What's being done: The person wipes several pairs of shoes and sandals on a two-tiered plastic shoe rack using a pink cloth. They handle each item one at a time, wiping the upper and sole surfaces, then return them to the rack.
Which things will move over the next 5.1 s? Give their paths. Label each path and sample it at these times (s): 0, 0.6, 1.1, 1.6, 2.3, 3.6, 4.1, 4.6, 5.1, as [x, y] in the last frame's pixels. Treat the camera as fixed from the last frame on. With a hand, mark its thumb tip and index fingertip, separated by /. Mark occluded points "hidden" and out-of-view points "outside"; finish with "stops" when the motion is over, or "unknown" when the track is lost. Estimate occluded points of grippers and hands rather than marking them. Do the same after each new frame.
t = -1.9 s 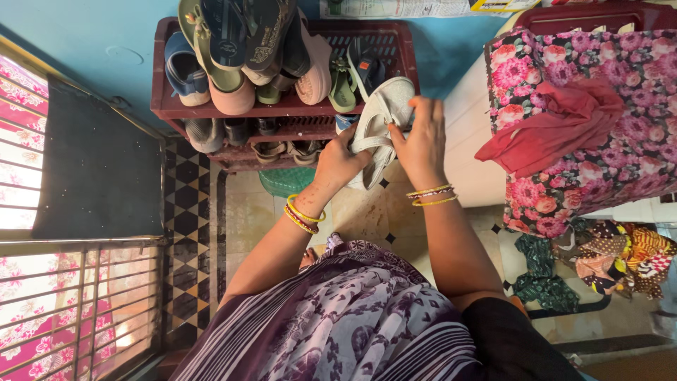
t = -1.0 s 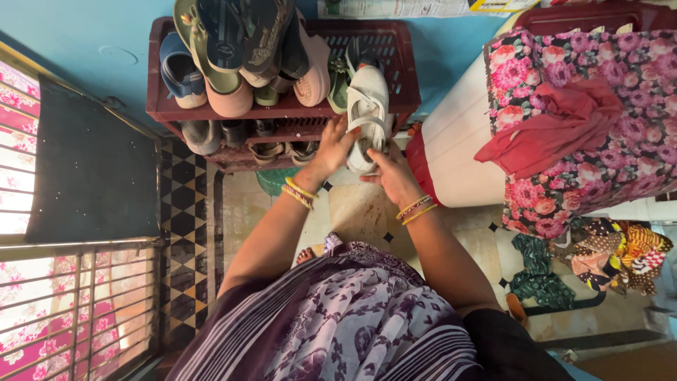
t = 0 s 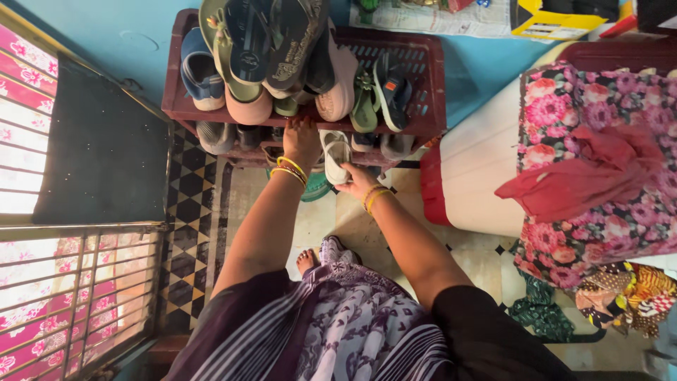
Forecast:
white strap shoes: [335, 155] [335, 136] [343, 136] stops
navy flip-flops with orange tag: [391, 91] [391, 91] [391, 91] [397, 107] [417, 142] [444, 151] [416, 157] [423, 149] [401, 128]
pink cloth: [587, 175] [587, 175] [587, 175] [587, 175] [590, 167] [456, 180] [477, 156] [418, 141] [433, 198]
left hand: [314, 132]/[310, 119] [312, 138]/[311, 121] [317, 131]/[316, 114] [371, 149]/[354, 132] [399, 151]/[404, 143] [417, 170]/[409, 146] [398, 157]/[399, 142] [404, 157]/[404, 144] [369, 137]/[382, 130]
right hand: [342, 159]/[336, 161] [330, 132]/[330, 135] [395, 129]/[396, 132] [401, 138]/[401, 139] [570, 193]/[596, 195] [426, 174]/[427, 161] [475, 157]/[505, 140] [415, 161]/[424, 143] [397, 179]/[395, 168]

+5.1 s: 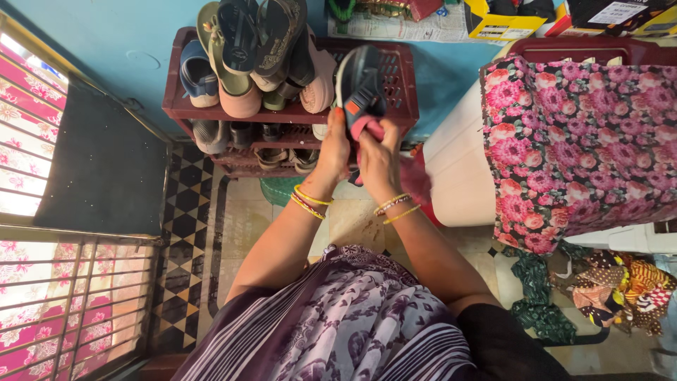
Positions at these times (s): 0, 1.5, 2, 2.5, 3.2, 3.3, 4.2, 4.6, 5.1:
navy flip-flops with orange tag: [361, 95] [364, 128] [368, 134] [360, 156] [363, 143] [365, 137] [361, 159] [300, 164] [302, 141]
pink cloth: [397, 159] [414, 121] [384, 158] [389, 116] [400, 133] [395, 145] [382, 181] [395, 178] [387, 178]
left hand: [337, 113]/[350, 109] [329, 117]/[368, 129] [345, 129]/[360, 133] [348, 133]/[362, 133] [362, 156]/[359, 143] [357, 146]/[359, 138] [348, 189]/[350, 163] [300, 185]/[299, 178] [306, 143]/[305, 131]
right hand: [363, 143]/[359, 133] [406, 114]/[406, 94] [405, 120]/[404, 105] [373, 138]/[363, 134] [406, 115]/[403, 103] [405, 114]/[403, 114] [395, 162]/[401, 152] [407, 160]/[412, 154] [403, 168]/[410, 165]

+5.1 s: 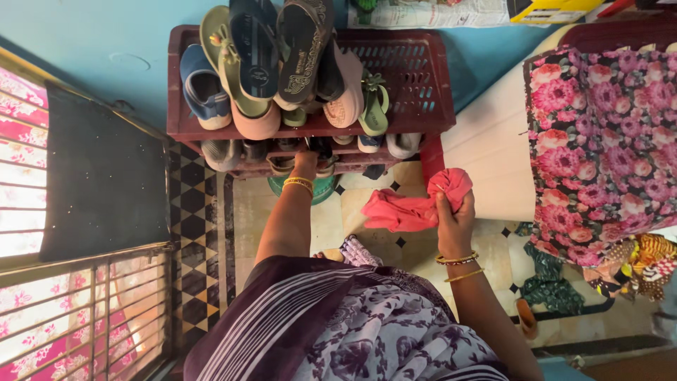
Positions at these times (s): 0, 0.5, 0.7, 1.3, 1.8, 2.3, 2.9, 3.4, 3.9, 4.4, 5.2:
pink cloth: [421, 203] [427, 210] [417, 206] [429, 194] [432, 202] [415, 205] [459, 109] [415, 225] [409, 163] [396, 177] [442, 191]
brown patterned thong sandal: [303, 53] [303, 53] [303, 53] [294, 34] [327, 63] [400, 119] [434, 146] [408, 130] [466, 121] [475, 117] [463, 100]
left hand: [320, 149]/[316, 136] [320, 139]/[308, 133] [328, 159]/[322, 155] [264, 66]/[284, 69] [323, 104]/[333, 98] [403, 160]/[394, 138] [423, 175]/[423, 168] [405, 160]/[405, 149] [406, 183]/[394, 146] [371, 163]/[372, 163] [441, 200]/[446, 186]
right hand: [441, 194]/[447, 189] [441, 201]/[447, 193] [433, 195]/[440, 184] [447, 177]/[454, 160] [444, 177]/[447, 163] [422, 177]/[430, 156] [453, 113]/[453, 92] [434, 178]/[427, 162] [451, 141]/[440, 139] [477, 125]/[455, 119] [462, 111]/[441, 106]

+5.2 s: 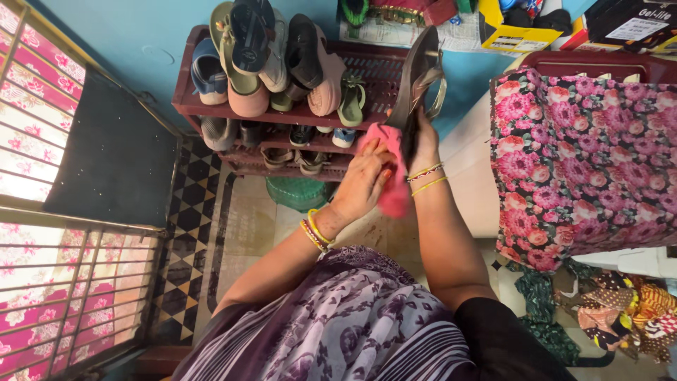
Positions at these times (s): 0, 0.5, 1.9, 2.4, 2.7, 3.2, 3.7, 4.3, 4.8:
pink cloth: [387, 164] [349, 169] [346, 103] [324, 106] [324, 114] [348, 151] [368, 163] [396, 180] [383, 120]
brown patterned thong sandal: [418, 93] [412, 93] [372, 135] [356, 134] [362, 142] [378, 122] [365, 122] [347, 126] [362, 140]
left hand: [386, 173]/[391, 159] [384, 135]/[386, 108] [346, 89]/[339, 58] [327, 83]/[312, 72] [323, 67]/[315, 82] [351, 134]/[357, 135] [365, 136]/[361, 126] [339, 132]/[345, 129] [359, 154]/[345, 133]
right hand: [423, 108]/[404, 103] [412, 117]/[395, 108] [379, 139]/[367, 138] [368, 142]/[360, 139] [373, 147]/[366, 140] [383, 135]/[367, 138] [372, 133]/[374, 126] [417, 145]/[411, 146] [389, 116]/[380, 98]

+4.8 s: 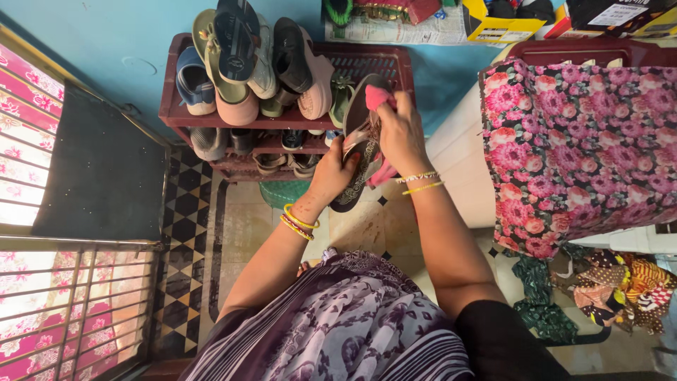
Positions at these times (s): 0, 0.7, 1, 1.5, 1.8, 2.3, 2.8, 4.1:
pink cloth: [379, 122] [390, 128] [383, 129] [385, 104] [369, 157] [385, 89] [383, 153] [370, 158]
brown patterned thong sandal: [358, 142] [354, 143] [343, 128] [347, 142] [342, 140] [350, 148] [346, 144] [337, 127]
left hand: [355, 156]/[340, 136] [348, 156]/[342, 136] [339, 143]/[341, 134] [343, 153]/[346, 141] [339, 151]/[341, 142] [344, 160]/[342, 148] [344, 153]/[344, 144] [333, 134]/[330, 121]
right hand: [385, 117]/[375, 100] [396, 110]/[388, 90] [383, 142]/[377, 134] [390, 108]/[381, 98] [381, 141]/[374, 137] [393, 102]/[383, 93] [382, 131]/[377, 121] [377, 152]/[370, 145]

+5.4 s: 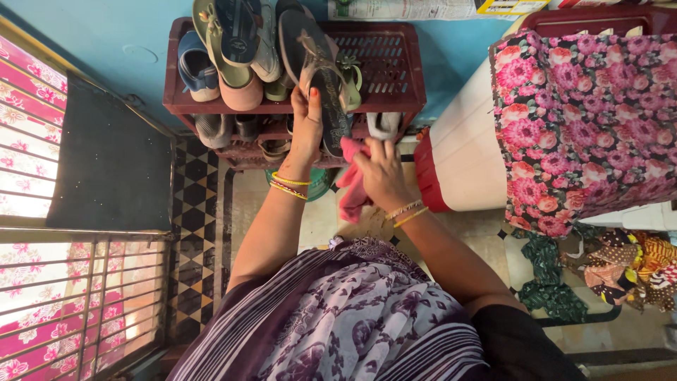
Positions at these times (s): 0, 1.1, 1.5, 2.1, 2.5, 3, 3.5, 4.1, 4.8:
pink cloth: [353, 180] [353, 147] [365, 143] [387, 184] [397, 171] [409, 193] [416, 198] [392, 201] [375, 150]
brown patterned thong sandal: [318, 83] [324, 82] [334, 87] [370, 90] [397, 91] [433, 108] [426, 120] [393, 146] hidden
left hand: [313, 92]/[308, 80] [318, 89]/[315, 80] [331, 93]/[321, 83] [367, 99]/[357, 90] [399, 102]/[384, 88] [369, 137]/[344, 114] [326, 126]/[310, 109] [322, 126]/[304, 104] [311, 126]/[305, 105]
right hand: [361, 163]/[356, 157] [361, 163]/[352, 159] [370, 139]/[363, 133] [399, 149]/[389, 129] [409, 158]/[418, 134] [434, 154]/[428, 145] [440, 158]/[430, 152] [395, 164]/[393, 160] [383, 100]/[388, 97]

